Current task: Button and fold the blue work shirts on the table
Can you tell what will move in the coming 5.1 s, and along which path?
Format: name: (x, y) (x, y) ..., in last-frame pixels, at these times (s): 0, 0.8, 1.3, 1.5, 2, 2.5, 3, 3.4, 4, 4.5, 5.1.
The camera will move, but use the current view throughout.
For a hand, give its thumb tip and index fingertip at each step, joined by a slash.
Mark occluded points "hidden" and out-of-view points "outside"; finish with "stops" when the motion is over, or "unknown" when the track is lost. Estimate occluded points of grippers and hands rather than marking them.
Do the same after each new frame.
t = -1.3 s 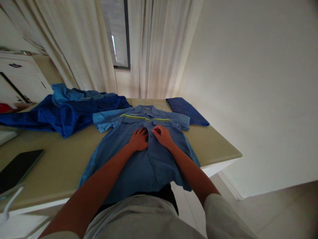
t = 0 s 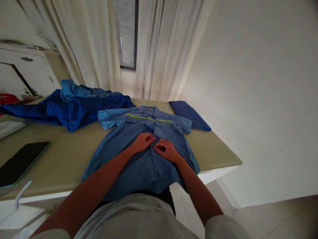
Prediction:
left hand: (156, 138)/(151, 143) (157, 138)/(154, 141) (159, 149)/(160, 144) (159, 148)/(160, 142) (159, 151)/(160, 142) (155, 151)/(158, 147) stops
right hand: (154, 149)/(154, 150) (153, 148)/(155, 148) (158, 146)/(163, 145) (157, 146)/(161, 141) (175, 134)/(171, 131) (160, 143)/(158, 140) (169, 135)/(167, 135) (193, 121)/(192, 124) (183, 123)/(188, 122) (190, 123)/(190, 124) unknown

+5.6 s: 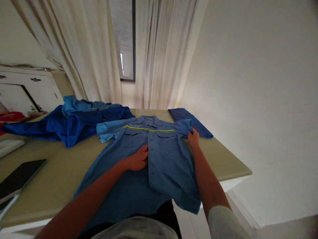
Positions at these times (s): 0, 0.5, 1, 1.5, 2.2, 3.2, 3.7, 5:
light blue work shirt with yellow stripe: (147, 158) (146, 158) (148, 154) (150, 154) (149, 146) stops
left hand: (150, 160)/(156, 156) (108, 129)/(100, 127) (106, 127)/(102, 119) (130, 121)/(129, 120) (119, 115)/(115, 115) (137, 119)/(138, 120) (150, 133)/(151, 134) (149, 131)/(150, 132)
right hand: (188, 131)/(188, 128) (186, 125)/(188, 127) (194, 129)/(193, 127) (164, 124)/(166, 121) (161, 119)/(160, 117) (153, 131)/(153, 128) (153, 128)/(153, 129) (153, 132)/(151, 133)

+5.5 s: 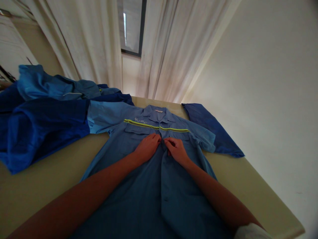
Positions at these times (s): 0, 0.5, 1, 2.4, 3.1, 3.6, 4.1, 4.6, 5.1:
light blue work shirt with yellow stripe: (159, 163) (159, 164) (159, 163) (157, 162) (156, 173) (157, 178) (158, 179) stops
left hand: (159, 142)/(160, 143) (158, 142)/(163, 138) (161, 142)/(162, 142) (160, 143)/(160, 142) (151, 155)/(153, 148) (161, 167)/(163, 163) (160, 166)/(162, 165) stops
right hand: (164, 141)/(162, 144) (164, 143)/(163, 143) (161, 144)/(163, 143) (161, 139)/(161, 142) (158, 173)/(164, 164) (168, 164)/(168, 164) (166, 164)/(163, 163) (166, 164)/(164, 162) (163, 166)/(162, 166)

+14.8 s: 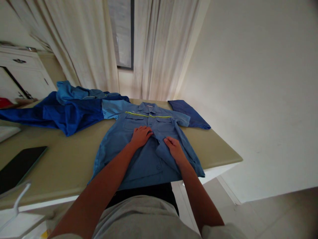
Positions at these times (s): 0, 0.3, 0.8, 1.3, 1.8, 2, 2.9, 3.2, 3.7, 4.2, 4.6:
left hand: (152, 133)/(151, 133) (151, 131)/(152, 132) (152, 150)/(152, 150) (153, 146)/(153, 146) stops
right hand: (164, 139)/(164, 145) (166, 138)/(166, 145) (159, 146)/(160, 149) (157, 144)/(157, 146) (158, 145)/(157, 146) (157, 145)/(157, 145) (156, 145)/(156, 148) (158, 144)/(157, 145) (157, 145)/(156, 146) (158, 143)/(156, 149) (156, 145)/(155, 146)

